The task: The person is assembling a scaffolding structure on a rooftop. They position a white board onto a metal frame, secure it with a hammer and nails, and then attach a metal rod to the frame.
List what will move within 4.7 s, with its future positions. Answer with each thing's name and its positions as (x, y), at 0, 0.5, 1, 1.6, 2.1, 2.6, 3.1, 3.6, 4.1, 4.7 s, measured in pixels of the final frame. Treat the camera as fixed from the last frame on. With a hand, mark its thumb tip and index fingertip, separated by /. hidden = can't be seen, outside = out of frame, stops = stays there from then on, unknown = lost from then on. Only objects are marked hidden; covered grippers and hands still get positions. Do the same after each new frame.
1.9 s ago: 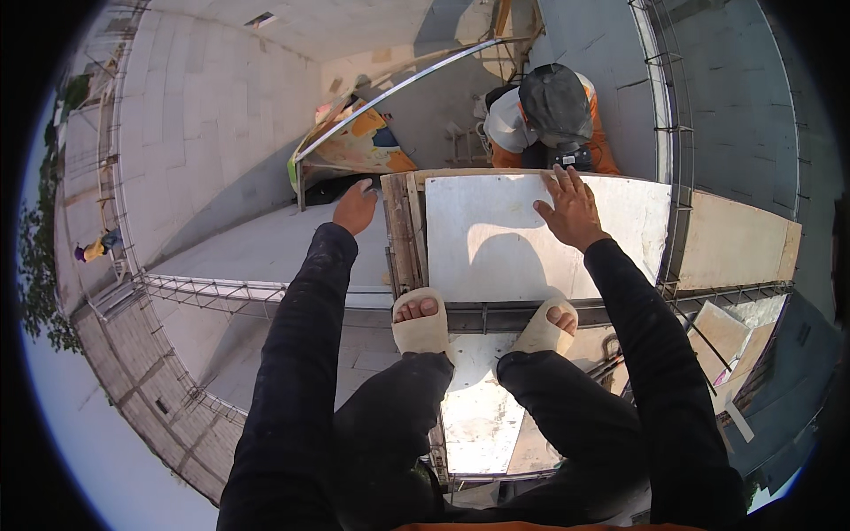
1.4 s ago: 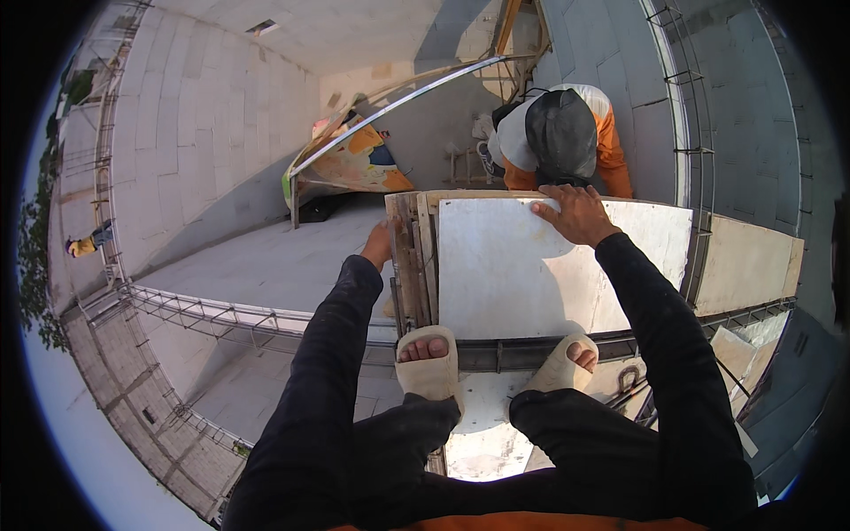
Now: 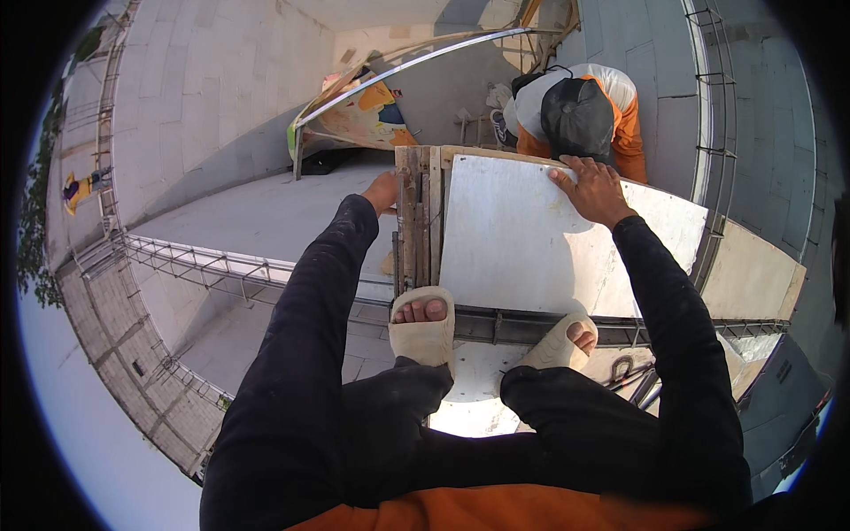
left hand: (409, 170)/(412, 183) (384, 179)/(378, 171) (427, 186)/(427, 179) (445, 208)/(414, 181) (441, 204)/(415, 177) (431, 225)/(392, 176) (439, 221)/(399, 176) (413, 192)/(401, 171) (378, 145)/(377, 152) (373, 155)/(395, 162)
right hand: (553, 173)/(568, 159) (555, 177)/(574, 161) (555, 211)/(570, 162) (538, 221)/(566, 158) (616, 255)/(632, 215) (576, 318)/(586, 285) (573, 308)/(586, 278) (568, 308)/(590, 284) (571, 311)/(591, 278) (571, 315)/(593, 282)

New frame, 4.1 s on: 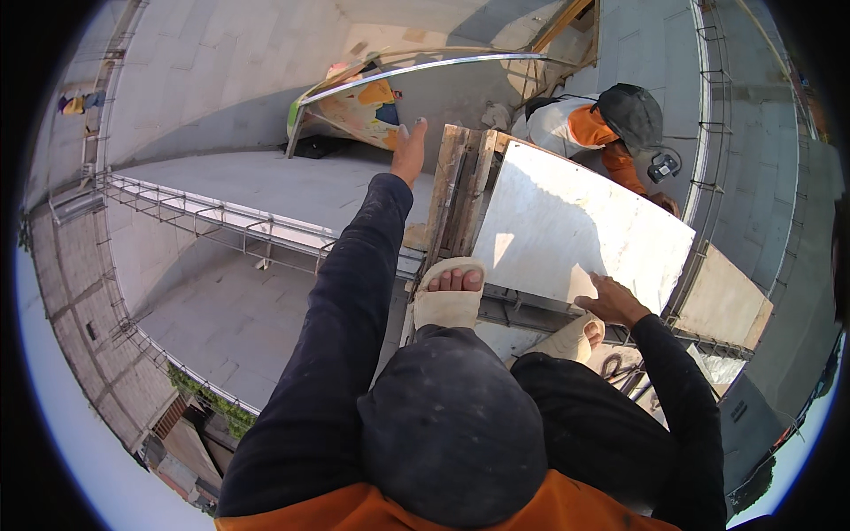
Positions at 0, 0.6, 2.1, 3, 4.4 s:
left hand: (430, 117)/(416, 128) (416, 128)/(426, 143) (459, 162)/(443, 151) (472, 164)/(448, 121) (464, 170)/(442, 159)
right hand: (578, 302)/(594, 276) (579, 305)/(596, 280) (574, 280)/(597, 278) stops

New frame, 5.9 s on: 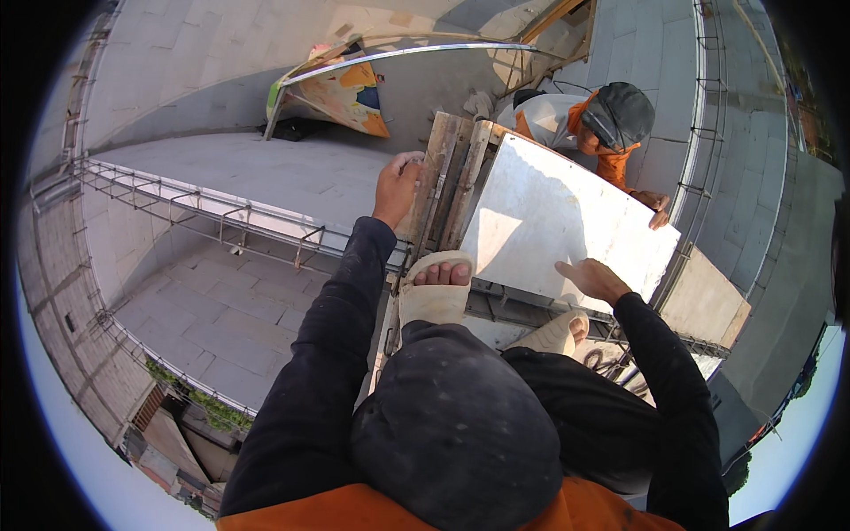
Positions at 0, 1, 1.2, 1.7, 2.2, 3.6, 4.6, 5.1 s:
left hand: (417, 162)/(423, 158) (445, 153)/(462, 143) (447, 152)/(459, 142) (446, 154)/(462, 144) (450, 150)/(459, 141) (417, 145)/(412, 139) (428, 166)/(424, 165) (429, 168)/(425, 167)

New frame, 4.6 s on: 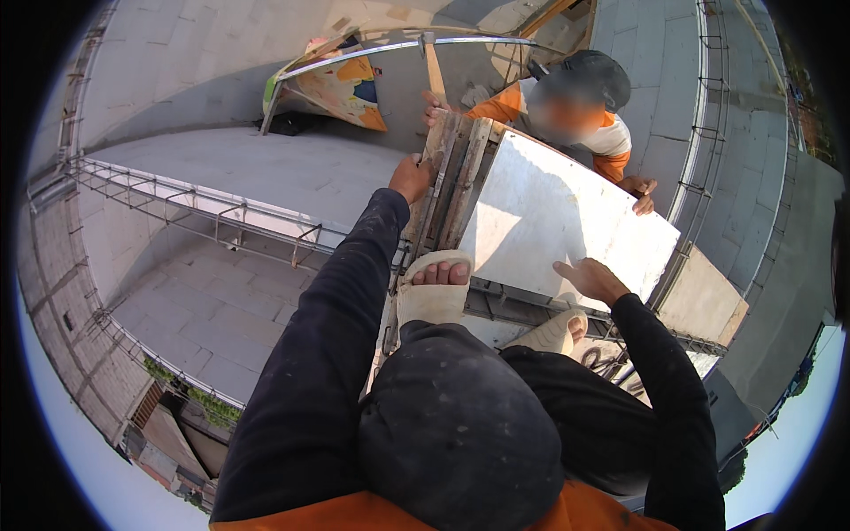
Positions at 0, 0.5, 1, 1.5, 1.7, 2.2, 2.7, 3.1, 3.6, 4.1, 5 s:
left hand: (428, 161)/(424, 161) (429, 164)/(425, 163) (418, 159)/(407, 153) (448, 179)/(424, 174) (443, 178)/(422, 171) (440, 175)/(419, 167) (407, 155)/(408, 154) (351, 120)/(348, 123) (426, 72)/(415, 52) (440, 98)/(419, 72) (421, 143)/(397, 152)
right hand: (559, 264)/(578, 281) (554, 266)/(578, 281) (554, 267)/(577, 279) (554, 268)/(576, 280) (550, 266)/(575, 283) (547, 269)/(567, 286) (536, 261)/(545, 270) (562, 288)/(570, 286) (526, 301)/(547, 280) (538, 305)/(555, 283) (533, 298)/(546, 280)

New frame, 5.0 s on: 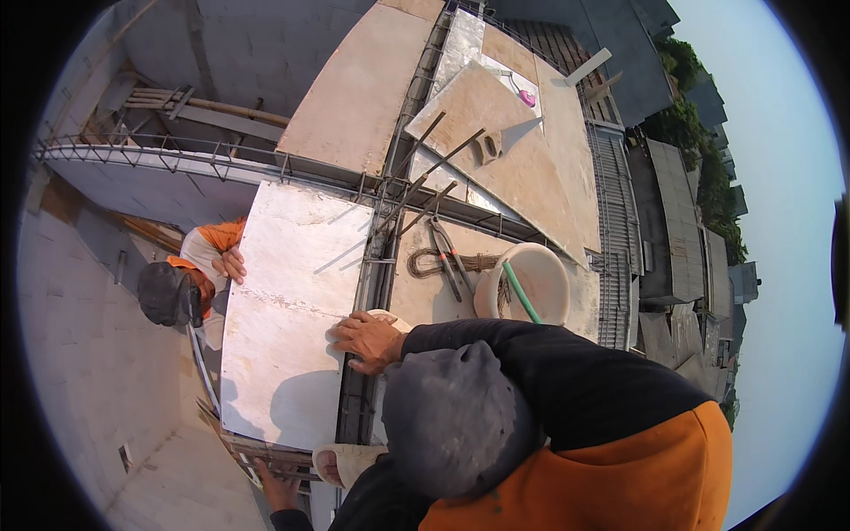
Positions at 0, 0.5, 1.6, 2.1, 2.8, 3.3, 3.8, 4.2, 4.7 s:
left hand: (257, 461)/(273, 461) (265, 461)/(279, 458) (268, 460)/(283, 457) (267, 457)/(275, 446) (262, 456)/(271, 436) (297, 458)/(291, 459) (377, 519)/(394, 495) (350, 495)/(365, 483) (329, 495)/(332, 490)
right hand: (354, 364)/(336, 347) (356, 361)/(343, 348) (357, 356)/(345, 344) (366, 348)/(348, 338) (381, 346)/(352, 331) (328, 351)/(308, 343) (283, 410)/(230, 419) (328, 426)/(266, 428) (334, 426)/(280, 437)

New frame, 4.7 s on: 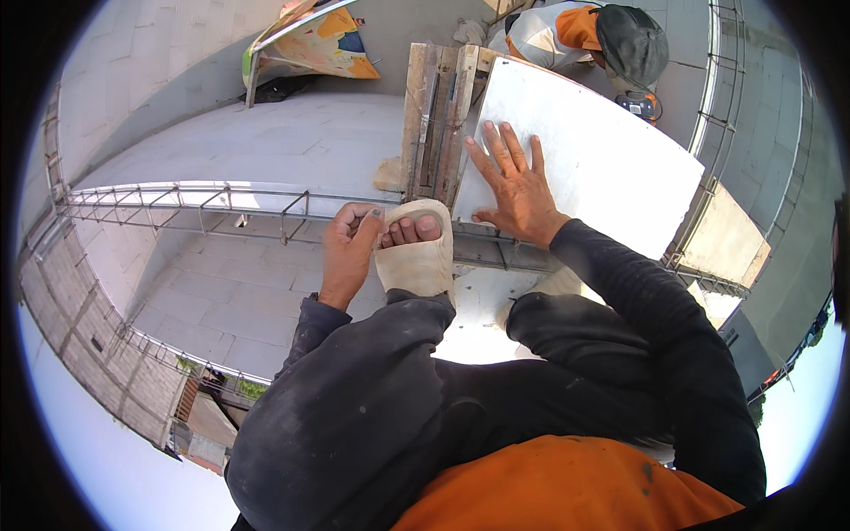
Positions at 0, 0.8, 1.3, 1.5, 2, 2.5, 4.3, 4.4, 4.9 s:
triangular plywood sheet: (679, 336) (679, 336) (679, 336) (679, 336) (679, 336) (679, 336) (657, 331) (657, 325) (664, 324)
left hand: (375, 212)/(379, 213) (410, 171)/(392, 142) (387, 163)/(388, 170) (385, 155)/(384, 166) (364, 141)/(361, 153) (362, 143)/(362, 155) (674, 340)/(707, 310) (678, 356)/(699, 326) (675, 356)/(673, 345)
right hand: (479, 217)/(469, 143) (469, 220)/(467, 149) (586, 289)/(594, 273) (612, 292)/(615, 282) (618, 385)/(624, 384) (580, 385)/(592, 386) (626, 324)/(633, 334) (627, 318)/(635, 330) (618, 335)/(636, 334)

